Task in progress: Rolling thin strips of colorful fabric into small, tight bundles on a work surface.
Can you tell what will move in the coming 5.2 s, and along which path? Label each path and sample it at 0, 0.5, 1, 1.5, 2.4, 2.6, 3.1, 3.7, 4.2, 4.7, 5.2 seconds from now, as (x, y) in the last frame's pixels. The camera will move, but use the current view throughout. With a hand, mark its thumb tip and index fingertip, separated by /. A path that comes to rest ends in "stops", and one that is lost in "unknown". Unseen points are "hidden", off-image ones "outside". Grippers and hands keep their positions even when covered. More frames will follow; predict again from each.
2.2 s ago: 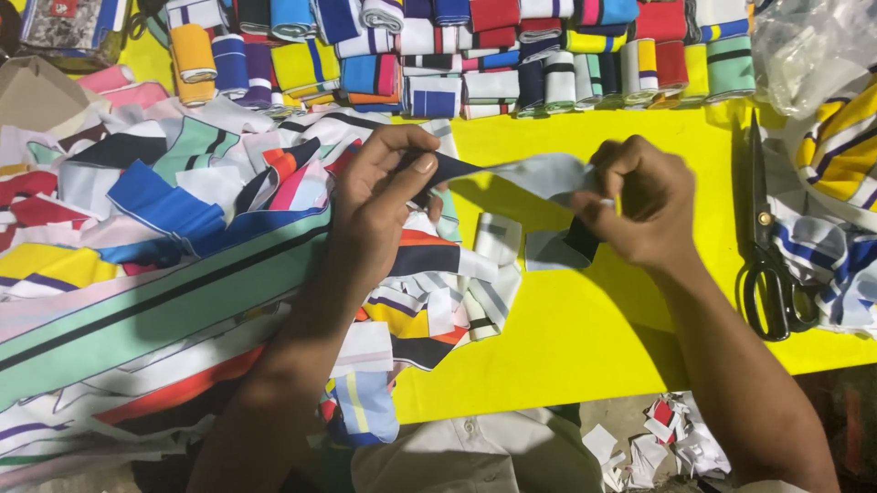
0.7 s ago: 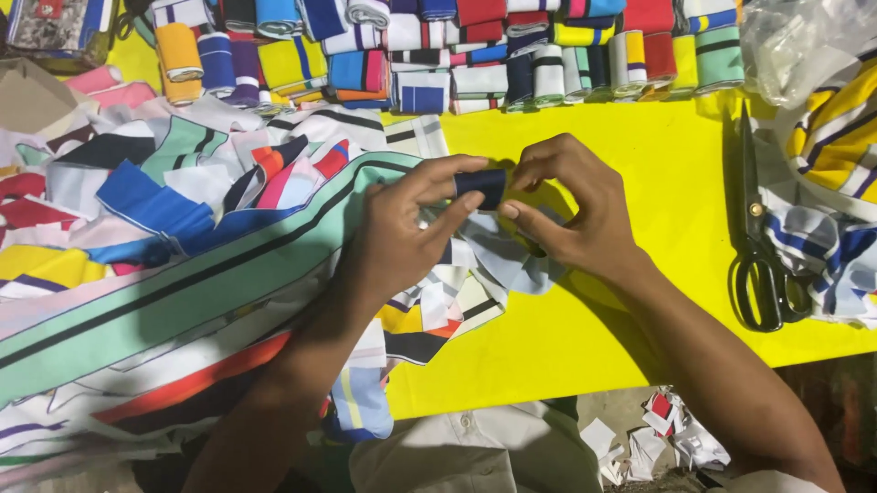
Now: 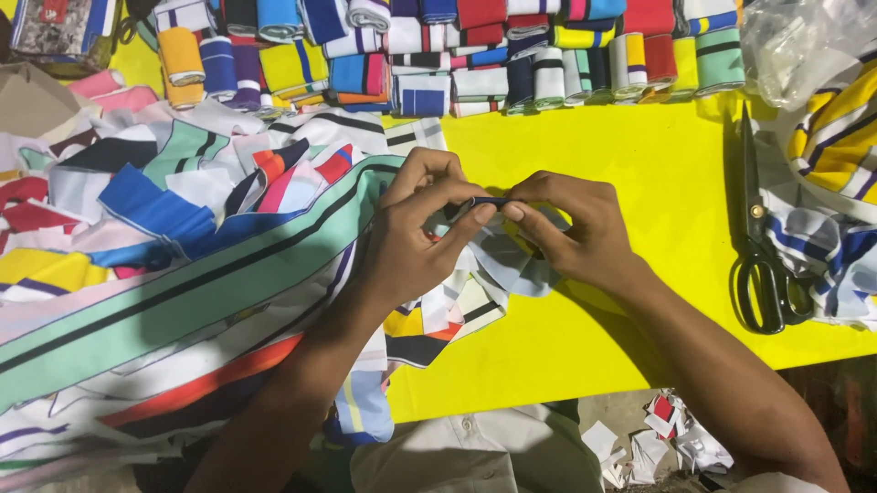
left hand: (487, 212)/(486, 202) (486, 215)/(484, 205) (484, 206)/(488, 206) (477, 200)/(486, 201) (481, 200)/(483, 190) (489, 210)/(487, 193) (481, 205)/(484, 193) (463, 207)/(481, 201) (479, 213)/(486, 200) (483, 215)/(484, 198) (475, 214)/(484, 201)
right hand: (510, 208)/(502, 202) (507, 208)/(496, 199) (504, 211)/(492, 196) (501, 212)/(494, 190) (502, 210)/(493, 181) (510, 203)/(499, 181) (505, 211)/(492, 186) (514, 210)/(502, 195) (503, 216)/(497, 192) (504, 213)/(496, 191) (510, 212)/(497, 199)

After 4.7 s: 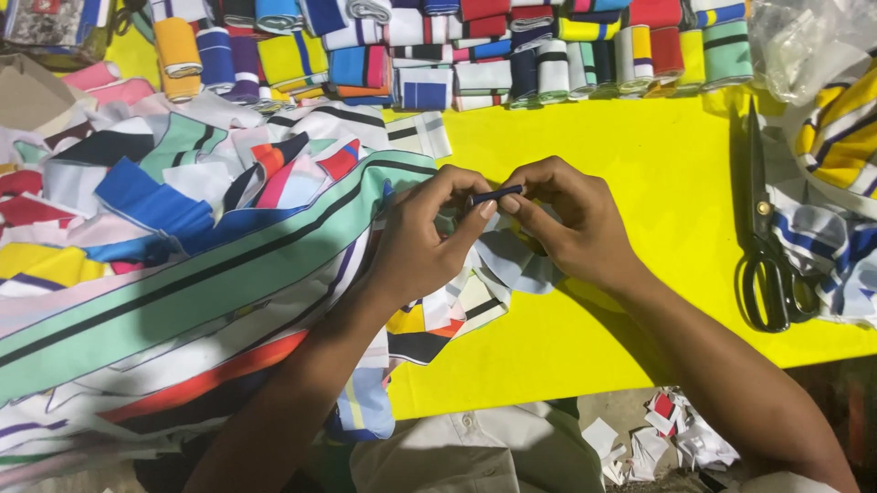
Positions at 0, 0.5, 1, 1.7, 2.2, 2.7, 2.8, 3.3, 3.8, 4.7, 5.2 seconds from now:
navy and light blue fabric strip: (496, 196) (493, 208) (492, 195) (492, 201) (492, 201) (492, 202) (492, 202) (496, 217) (492, 195) (470, 175) (486, 188)
left hand: (489, 211)/(490, 194) (481, 210)/(490, 197) (483, 207)/(488, 189) (490, 209)/(494, 193) (477, 204)/(494, 192) (481, 205)/(486, 195) (484, 205)/(489, 194) (459, 194)/(492, 206) (489, 211)/(486, 182) (463, 180)/(470, 165) (481, 192)/(491, 180)
right hand: (510, 209)/(502, 187) (516, 208)/(503, 195) (510, 209)/(501, 176) (509, 212)/(501, 189) (509, 213)/(501, 189) (510, 216)/(502, 190) (512, 212)/(506, 189) (533, 215)/(508, 201) (508, 209)/(500, 180) (483, 219)/(483, 144) (501, 205)/(493, 167)

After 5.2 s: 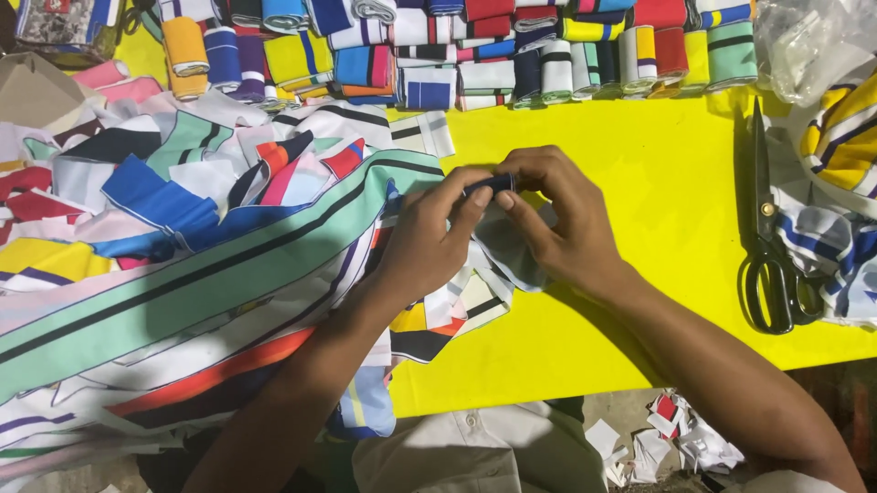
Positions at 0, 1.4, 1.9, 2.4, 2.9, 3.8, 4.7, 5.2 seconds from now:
navy and light blue fabric strip: (489, 186) (506, 192) (503, 208) (498, 194) (486, 193) (511, 192) (509, 187) (504, 187)
left hand: (484, 190)/(494, 179) (500, 208)/(502, 188) (480, 201)/(498, 194) (496, 207)/(495, 177) (500, 209)/(493, 159) (483, 197)/(496, 187) (495, 208)/(492, 179) (493, 202)/(488, 182)
right hand: (505, 203)/(497, 166) (527, 206)/(516, 182) (532, 207)/(512, 193) (510, 212)/(503, 174) (504, 214)/(490, 182) (533, 195)/(515, 178) (518, 205)/(515, 164) (516, 206)/(506, 170)

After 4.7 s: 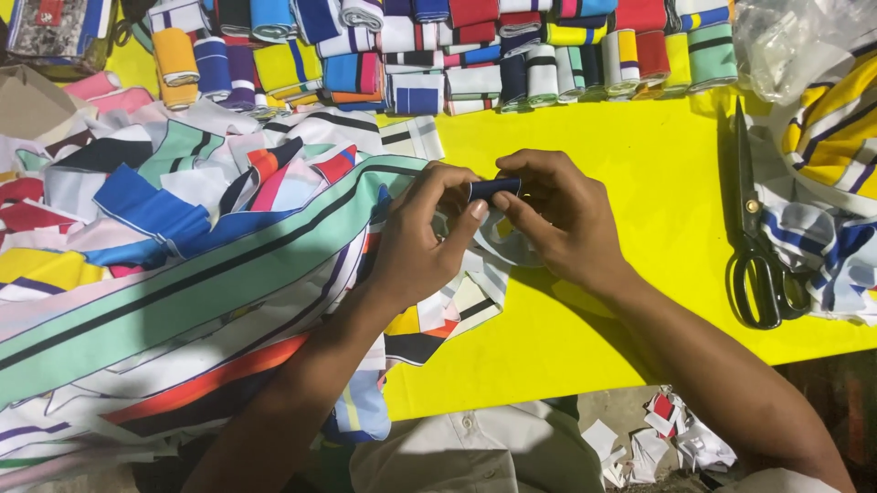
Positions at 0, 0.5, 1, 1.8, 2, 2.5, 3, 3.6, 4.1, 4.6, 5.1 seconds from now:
navy and light blue fabric strip: (495, 189) (490, 189) (493, 198) (492, 191) (486, 187) (513, 163) (499, 174) (482, 206) (473, 189) (474, 189) (474, 200)
left hand: (481, 210)/(479, 182) (480, 204)/(474, 184) (470, 200)/(479, 187) (479, 206)/(474, 185) (470, 202)/(463, 179) (486, 239)/(496, 211) (474, 224)/(467, 160) (446, 212)/(469, 196) (463, 206)/(463, 183) (467, 204)/(465, 182) (439, 200)/(460, 177)
right hand: (505, 207)/(501, 166) (503, 208)/(492, 172) (511, 205)/(496, 181) (506, 208)/(488, 184) (509, 205)/(493, 180) (528, 172)/(535, 143) (508, 182)/(504, 166) (507, 202)/(490, 191) (494, 208)/(485, 170) (490, 211)/(476, 181) (510, 206)/(488, 185)

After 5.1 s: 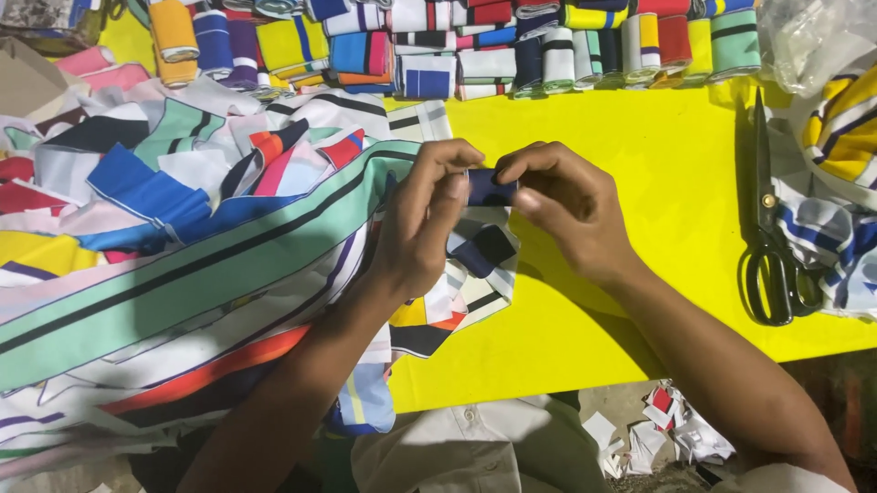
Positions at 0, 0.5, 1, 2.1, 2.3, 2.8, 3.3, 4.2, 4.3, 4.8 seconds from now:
navy and light blue fabric strip: (491, 188) (477, 192) (486, 179) (488, 176) (486, 173) (480, 186) (486, 177) (490, 173) stops
left hand: (455, 188)/(477, 164) (493, 202)/(475, 172) (485, 190)/(479, 175) (486, 194)/(481, 171) (479, 188)/(473, 171) (488, 201)/(473, 166) (447, 173)/(461, 149) (479, 190)/(478, 164) stops
right hand: (527, 195)/(504, 173) (500, 205)/(482, 180) (507, 195)/(495, 167) (508, 189)/(495, 165) (506, 190)/(490, 165) (501, 195)/(480, 169) (521, 188)/(497, 165) (509, 193)/(500, 165) (508, 188)/(493, 160) (517, 185)/(504, 163)

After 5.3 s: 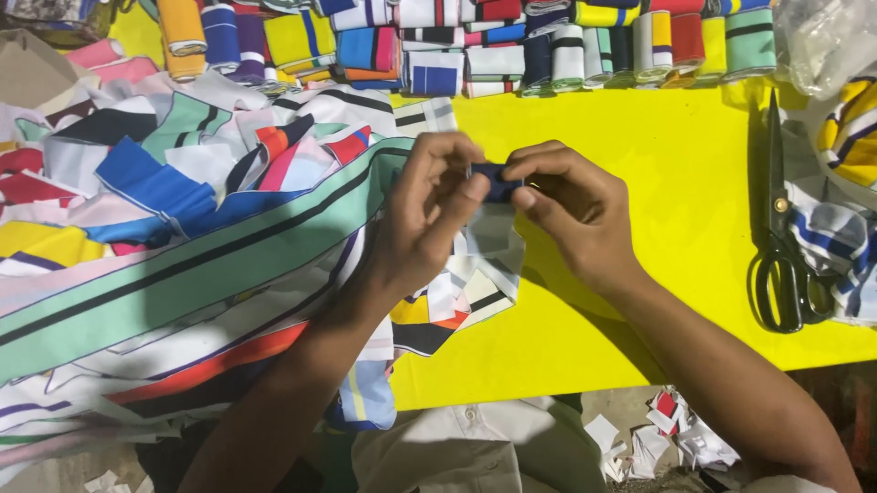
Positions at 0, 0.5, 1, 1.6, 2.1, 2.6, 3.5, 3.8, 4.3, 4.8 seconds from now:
left hand: (473, 186)/(477, 154) (483, 183)/(483, 165) (482, 183)/(487, 166) (454, 174)/(472, 149) (487, 188)/(488, 166) (483, 193)/(488, 168) (496, 198)/(489, 155) (491, 190)/(491, 167) (486, 188)/(487, 166) (491, 203)/(492, 161)
right hand: (520, 192)/(509, 172) (512, 187)/(493, 143) (508, 197)/(499, 162) (538, 182)/(519, 158) (513, 195)/(502, 165) (513, 193)/(504, 166) (514, 194)/(507, 166) (506, 197)/(499, 154) (510, 191)/(500, 156) (533, 191)/(516, 165)

